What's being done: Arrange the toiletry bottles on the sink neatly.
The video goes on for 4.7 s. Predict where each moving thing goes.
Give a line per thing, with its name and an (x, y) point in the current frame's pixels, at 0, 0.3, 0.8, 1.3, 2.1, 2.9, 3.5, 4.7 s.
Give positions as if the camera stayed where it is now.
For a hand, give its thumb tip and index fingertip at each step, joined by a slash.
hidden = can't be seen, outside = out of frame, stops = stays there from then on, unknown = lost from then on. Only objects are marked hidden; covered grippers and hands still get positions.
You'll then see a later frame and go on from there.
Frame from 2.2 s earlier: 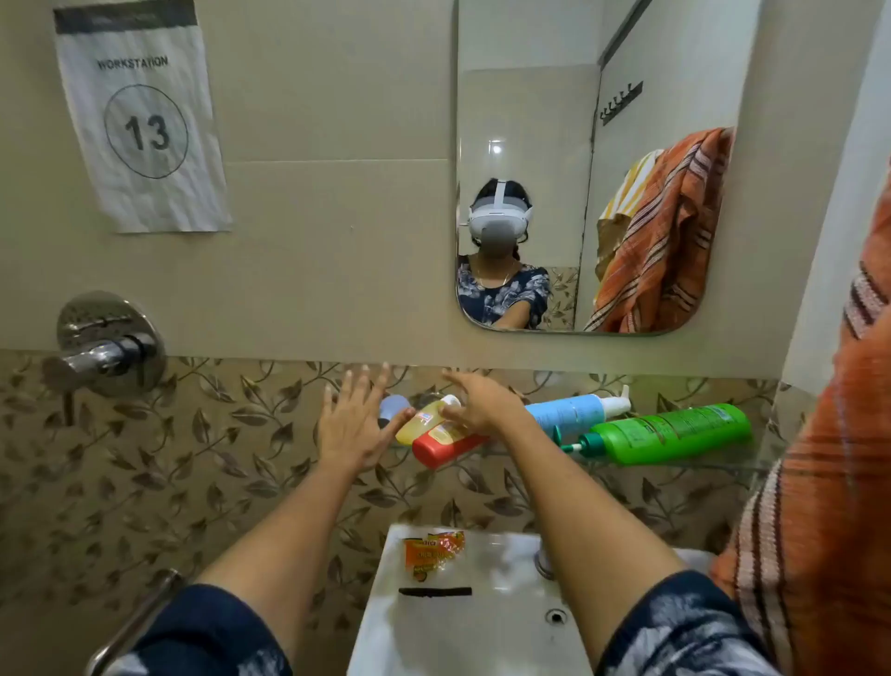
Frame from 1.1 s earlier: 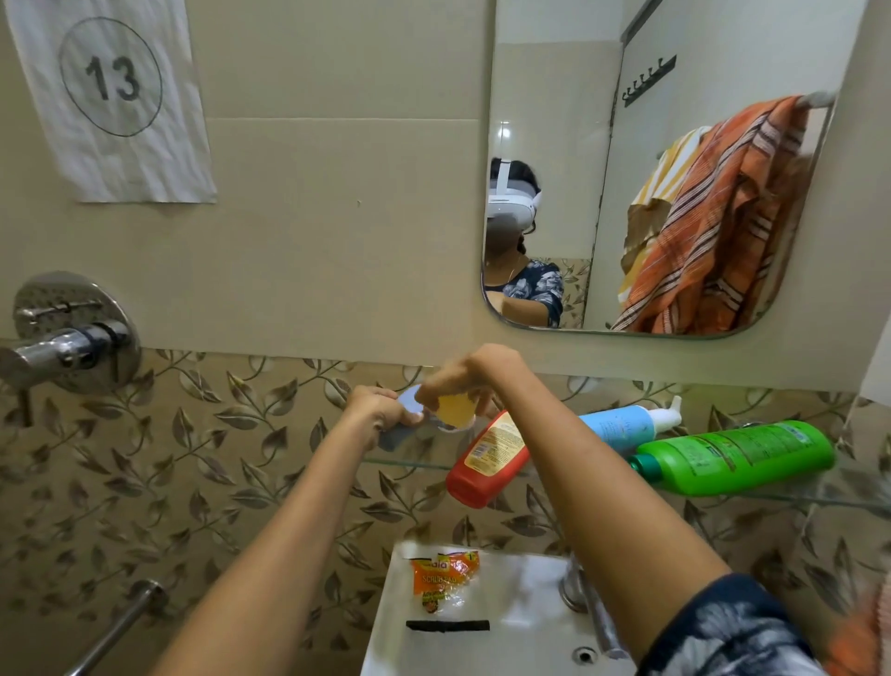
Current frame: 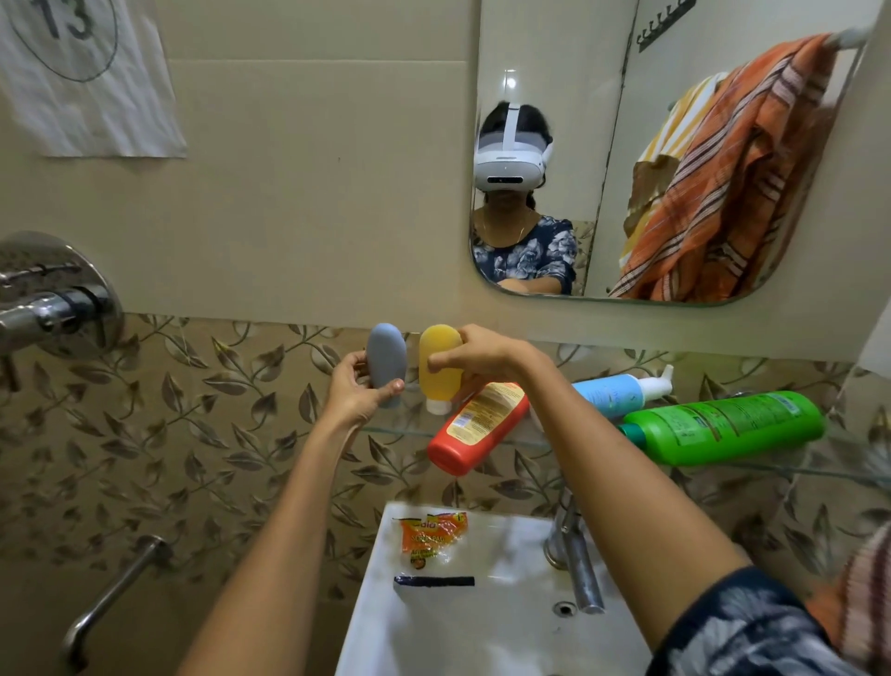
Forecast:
red shampoo bottle: (480, 422) (480, 422) (492, 416) (509, 404) (523, 394) (522, 337) (519, 332) (517, 340)
light blue pump bottle: (608, 396) (608, 396) (608, 396) (587, 407) (623, 378) (611, 347) (599, 351) (601, 354)
left hand: (402, 386)/(375, 359) (405, 388)/(361, 354) (489, 409)/(460, 385) (512, 424)/(480, 386) (529, 411)/(493, 381) (552, 362)/(492, 329) (545, 358)/(485, 329) (646, 370)/(575, 314)
right hand: (426, 371)/(436, 359) (431, 375)/(437, 356) (502, 369)/(495, 340) (532, 376)/(578, 368) (561, 372)/(580, 351) (570, 395)/(644, 296) (569, 409)/(626, 298) (650, 415)/(743, 296)

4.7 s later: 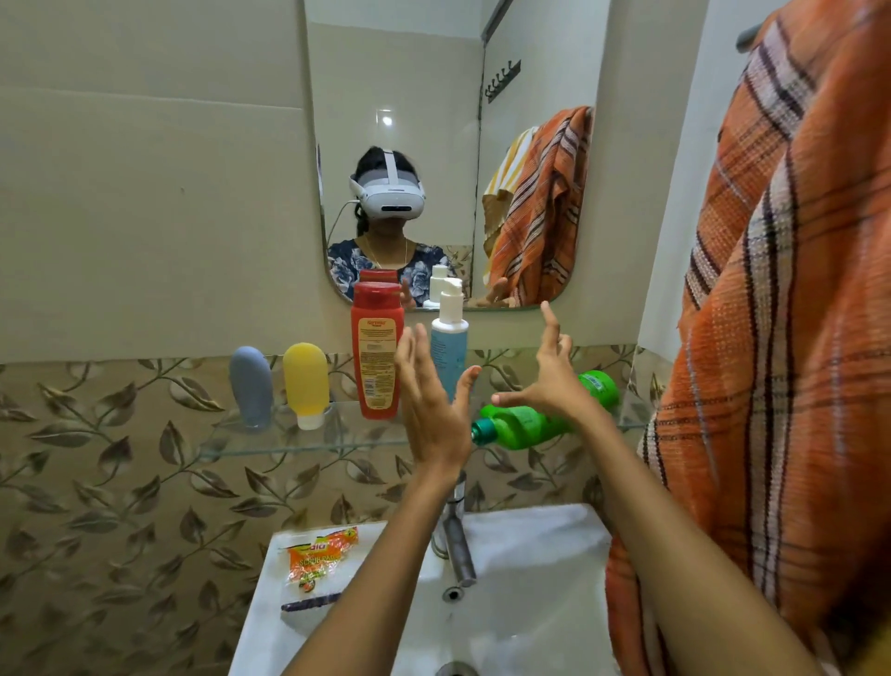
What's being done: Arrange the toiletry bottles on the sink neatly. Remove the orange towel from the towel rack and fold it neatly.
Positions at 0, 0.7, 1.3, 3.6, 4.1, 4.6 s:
large green pump bottle: (547, 414) (548, 412) (548, 351) (528, 344) stops
orange plaid towel: (787, 355) (787, 355) (787, 355) (787, 355) (777, 335) (720, 421)
left hand: (474, 362)/(413, 321) (516, 446)/(511, 388) (545, 356)/(555, 353) unknown
right hand: (490, 401)/(545, 298) (533, 449)/(524, 382) (543, 381)/(535, 339) unknown

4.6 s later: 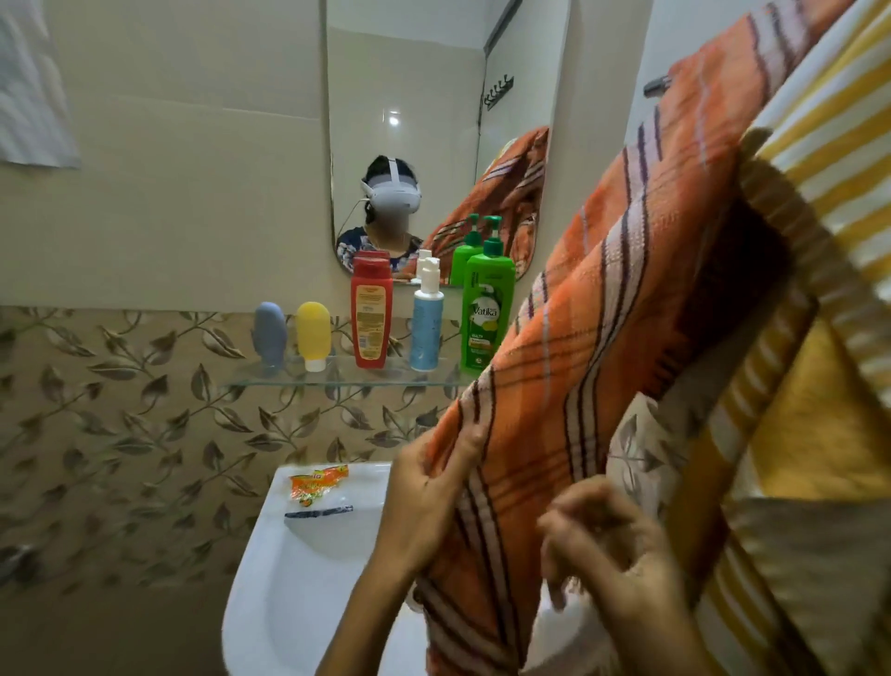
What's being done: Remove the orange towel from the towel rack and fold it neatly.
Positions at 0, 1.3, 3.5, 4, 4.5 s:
orange plaid towel: (592, 348) (597, 376) hidden hidden hidden
left hand: (488, 419)/(497, 399) (530, 434)/(531, 414) unknown
right hand: (528, 519)/(538, 509) (479, 557)/(463, 524) unknown

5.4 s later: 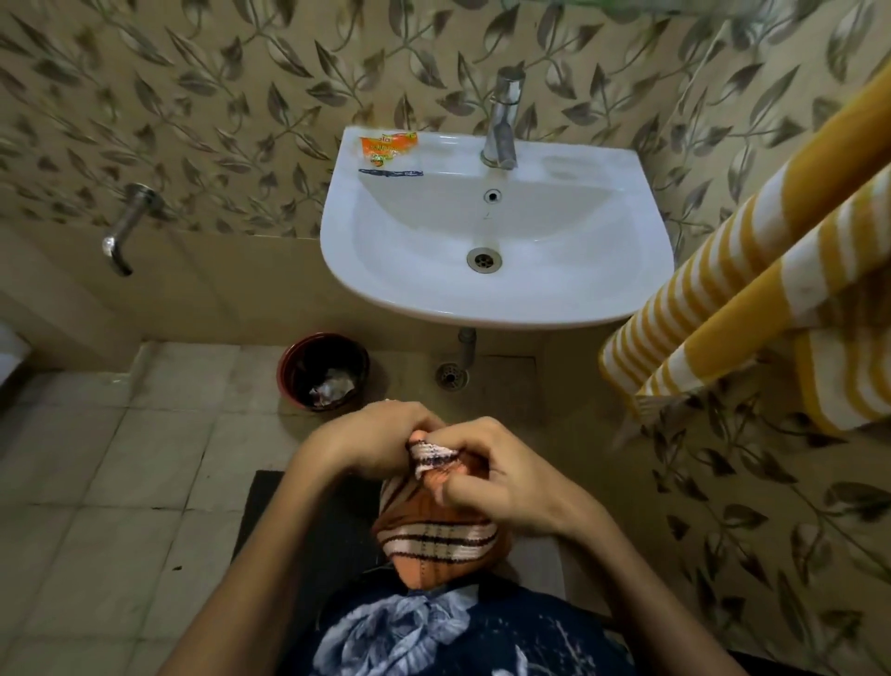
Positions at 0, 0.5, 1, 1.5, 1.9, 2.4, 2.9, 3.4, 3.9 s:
orange plaid towel: (439, 516) (432, 487) (435, 475) (470, 461) (511, 445) (475, 429) (489, 395) (442, 473) (408, 457)
left hand: (436, 462)/(460, 452) (458, 452)/(434, 429) (451, 433)/(416, 443) (491, 432)/(490, 432) (448, 383)/(436, 428) (431, 411)/(402, 418) (304, 390)/(315, 399) (448, 391)/(452, 399) (374, 330)/(386, 354)
right hand: (428, 481)/(427, 498) (452, 425)/(463, 449) (482, 384)/(491, 415) (493, 357)/(482, 410) (627, 245)/(614, 296) (574, 245)/(555, 297) (675, 248)/(649, 267) (432, 371)/(436, 397) (460, 401)/(473, 429)

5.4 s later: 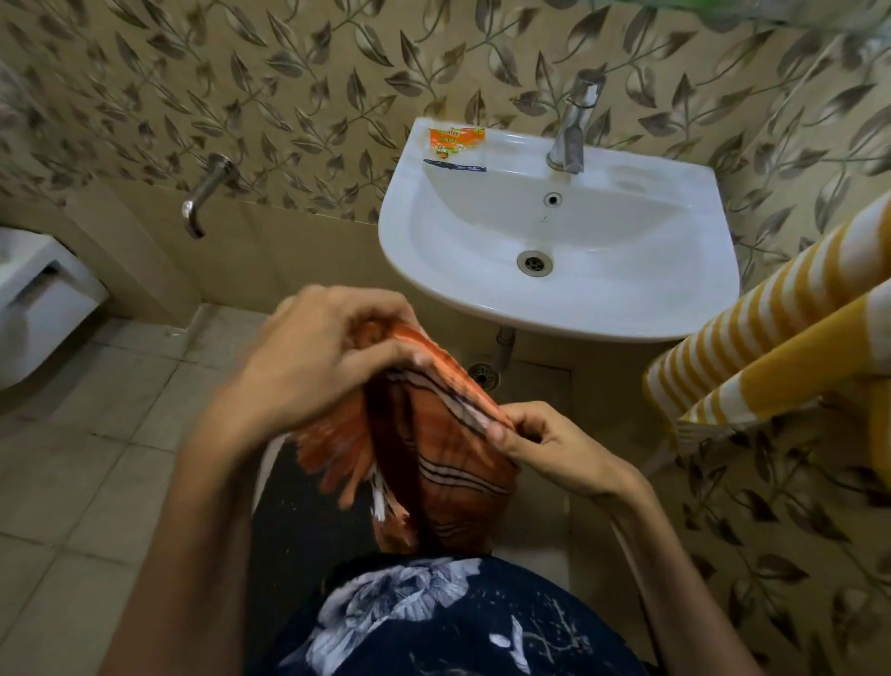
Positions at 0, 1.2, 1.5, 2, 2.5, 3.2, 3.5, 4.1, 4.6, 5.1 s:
orange plaid towel: (425, 446) (430, 460) (433, 473) (425, 427) (436, 456) (441, 466) (430, 471) (444, 472) (398, 452) (401, 441)
left hand: (440, 345)/(428, 329) (467, 330)/(475, 361) (457, 445)/(482, 363) (364, 306)/(391, 299) (448, 350)/(456, 343) (464, 413)/(481, 401) (466, 434)/(492, 415) (462, 449)/(485, 398) (388, 370)/(405, 374) (407, 381)/(415, 273)
right hand: (478, 421)/(484, 461) (478, 439)/(456, 432) (465, 416)/(446, 430) (490, 399)/(511, 454) (461, 423)/(487, 454) (452, 431)/(463, 425) (474, 486)/(492, 489) (435, 429)/(454, 449) (458, 475)/(493, 460) (447, 407)/(431, 433)

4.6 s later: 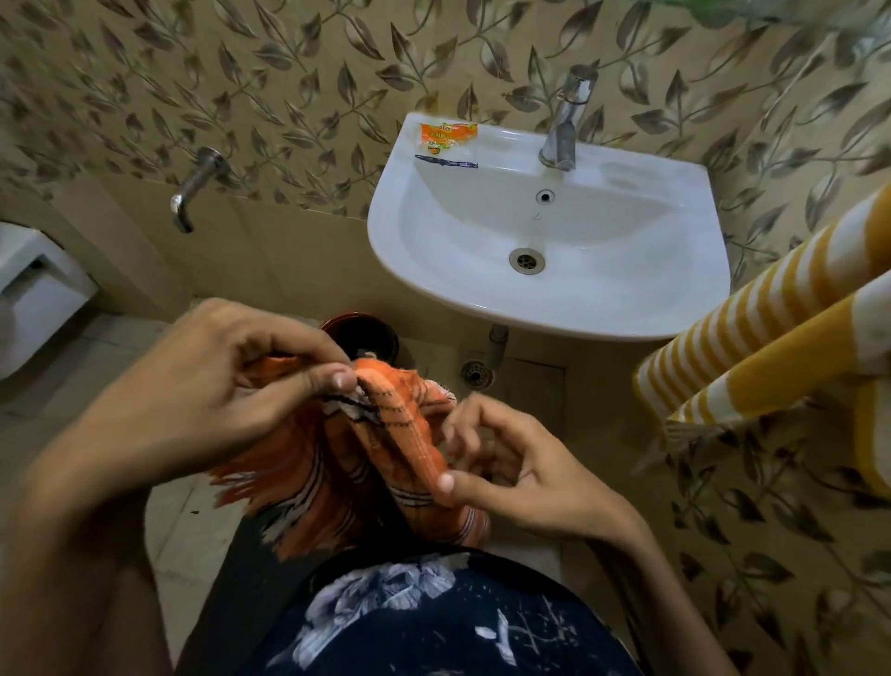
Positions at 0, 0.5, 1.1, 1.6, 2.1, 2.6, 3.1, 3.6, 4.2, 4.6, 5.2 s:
orange plaid towel: (373, 453) (376, 441) (371, 457) (422, 440) (431, 457) (427, 411) (443, 461) (450, 471) (446, 450) (463, 437) (462, 462)
left hand: (359, 370)/(379, 374) (380, 382)/(389, 270) (379, 412)/(364, 387) (375, 372)/(380, 311) (453, 379)/(447, 362) (388, 289)/(378, 305) (463, 399)/(461, 389) (453, 439)/(481, 351) (410, 358)/(398, 370) (416, 385)/(418, 326) (432, 386)/(436, 392)
right hand: (437, 476)/(473, 461) (427, 406)/(411, 433) (443, 488)/(466, 481) (471, 382)/(481, 418) (450, 375)/(472, 406) (482, 391)/(481, 417) (448, 389)/(454, 408) (456, 429)/(464, 452) (498, 438)/(540, 459) (502, 415)/(512, 438) (489, 424)/(502, 433)

